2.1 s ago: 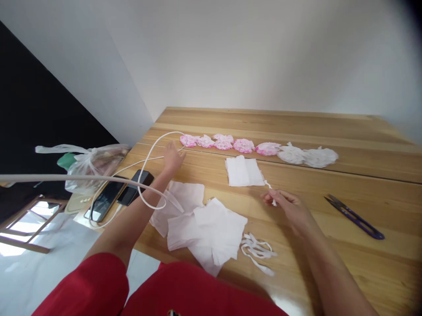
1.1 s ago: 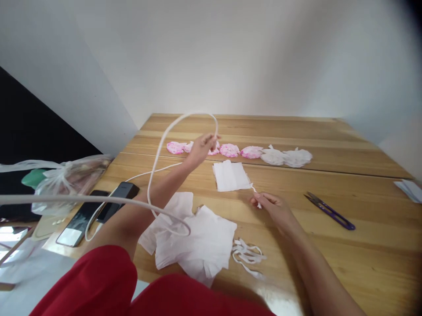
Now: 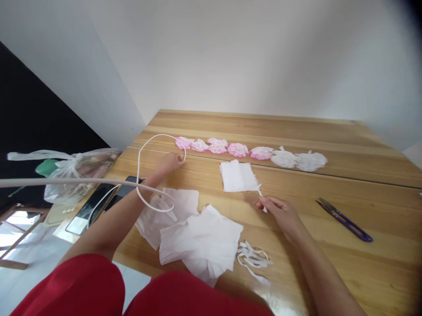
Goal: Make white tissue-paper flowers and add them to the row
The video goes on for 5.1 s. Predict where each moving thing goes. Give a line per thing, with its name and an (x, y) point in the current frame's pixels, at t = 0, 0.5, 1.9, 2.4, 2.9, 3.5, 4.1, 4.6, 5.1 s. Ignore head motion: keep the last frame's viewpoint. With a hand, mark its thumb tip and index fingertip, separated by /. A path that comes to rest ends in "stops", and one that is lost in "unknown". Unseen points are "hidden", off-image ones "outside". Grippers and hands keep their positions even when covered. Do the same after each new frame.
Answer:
thin white paper strip: (262, 197) (260, 197) (259, 197) (259, 197) (259, 197) (259, 197) (259, 197) (243, 177) (243, 178)
left hand: (183, 159)/(180, 162) (172, 155)/(171, 152) (182, 146)/(192, 142) (211, 140)/(215, 131) (226, 149)/(231, 136) (245, 150)/(243, 146) (266, 141)/(278, 131) (249, 180)/(244, 185) (241, 178)/(235, 189)
right hand: (259, 197)/(258, 208) (258, 197)/(257, 208) (257, 198)/(256, 209) (256, 198)/(255, 209) (257, 197)/(256, 209) (257, 198)/(255, 210) (257, 198)/(255, 210) (250, 193)/(249, 197) (258, 176)/(251, 187)

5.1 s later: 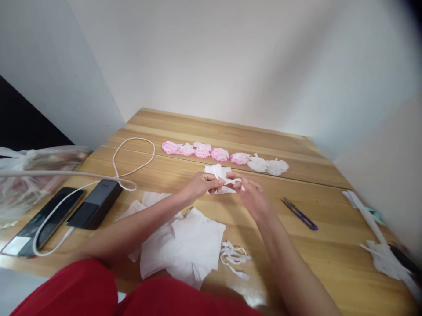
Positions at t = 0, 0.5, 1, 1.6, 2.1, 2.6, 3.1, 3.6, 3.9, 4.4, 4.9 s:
thin white paper strip: (228, 181) (218, 184) (213, 192) (216, 161) (249, 142) (242, 152) (242, 152) (237, 149) (234, 147) (242, 149) (242, 180)
left hand: (226, 181)/(220, 191) (214, 180)/(208, 189) (213, 192)/(211, 196) (212, 154)/(208, 164) (234, 150)/(240, 152) (232, 155)/(225, 166) (225, 148)/(218, 155) (230, 151)/(224, 157) (223, 142)/(217, 149) (222, 144)/(219, 150) (235, 174)/(235, 175)
right hand: (241, 179)/(234, 189) (225, 186)/(222, 187) (225, 187)/(218, 189) (228, 175)/(227, 177) (265, 143)/(255, 152) (250, 152)/(249, 140) (256, 150)/(251, 161) unknown

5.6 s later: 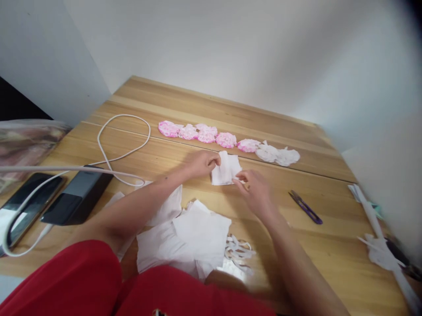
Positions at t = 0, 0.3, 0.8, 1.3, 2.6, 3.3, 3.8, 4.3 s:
thin white paper strip: (243, 183) (268, 206) stops
square stack of white tissue sheets: (226, 169) (225, 168) (228, 168) (228, 167) (231, 168) stops
left hand: (212, 162)/(218, 165) (209, 166)/(214, 172) (210, 165)/(215, 171) (213, 168)/(221, 174) (216, 177)/(215, 179) (217, 176)/(216, 178) (218, 176)/(217, 180) (220, 179)/(216, 181)
right hand: (236, 179)/(237, 178) (229, 175)/(226, 167) (247, 165)/(247, 159) (240, 165)/(243, 176) (239, 170)/(244, 178) stops

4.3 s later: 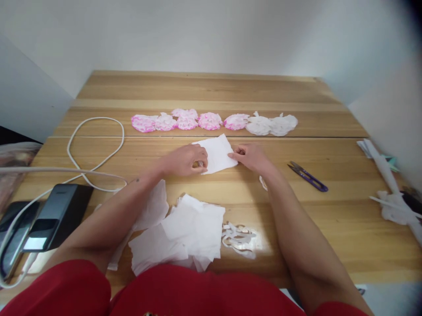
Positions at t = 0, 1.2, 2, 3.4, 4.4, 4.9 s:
square stack of white tissue sheets: (216, 154) (215, 155) (215, 153) (215, 134) (234, 121) (217, 125)
left hand: (206, 168)/(204, 170) (211, 168)/(213, 153) (218, 148)/(212, 103) (190, 103)/(207, 82) (208, 108)/(209, 111) (181, 100)/(183, 120)
right hand: (230, 154)/(237, 160) (223, 149)/(229, 149) (225, 146)/(222, 133) (248, 110)/(248, 77) (265, 91)/(276, 123) (251, 99)/(256, 132)

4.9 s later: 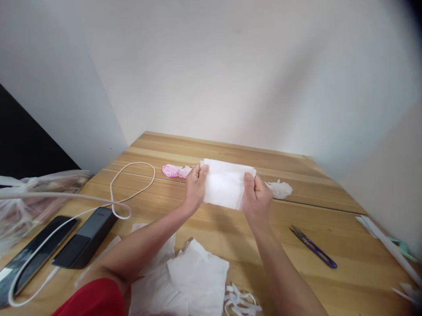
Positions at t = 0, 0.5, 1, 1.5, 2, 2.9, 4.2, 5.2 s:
square stack of white tissue sheets: (227, 184) (228, 185) (228, 183) (214, 188) (218, 193) (222, 192) (216, 209) (227, 174)
left hand: (207, 166)/(205, 176) (206, 164)/(204, 174) (210, 164)/(209, 173) (220, 171)/(219, 174) (218, 179)/(221, 164) (217, 184)/(222, 165) (230, 198)/(234, 168) (217, 163)/(212, 167)
right hand: (247, 175)/(252, 194) (253, 173)/(256, 192) (250, 171)/(255, 190) (224, 182)/(221, 182) (225, 182)/(222, 180) (230, 184)/(225, 184) (235, 194)/(230, 171) (241, 184)/(238, 182)

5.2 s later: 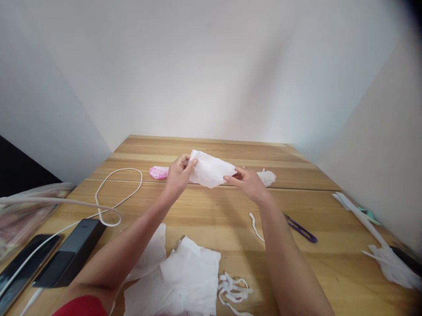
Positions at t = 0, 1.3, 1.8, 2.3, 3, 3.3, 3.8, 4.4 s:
square stack of white tissue sheets: (210, 169) (209, 191) (213, 185) (208, 179) (210, 183) (210, 183) (212, 196) (212, 203)
left hand: (198, 160)/(195, 164) (185, 166)/(187, 159) (206, 169)/(207, 172) (199, 166)/(203, 165) (203, 171)/(207, 169) (204, 172)/(208, 172) (213, 181)/(212, 190) (209, 179)/(207, 194)
right hand: (224, 177)/(222, 175) (217, 176)/(217, 181) (229, 169)/(225, 172) (231, 172)/(232, 164) (229, 174)/(233, 175) (231, 173)/(232, 166) (214, 180)/(212, 176) (221, 179)/(213, 178)

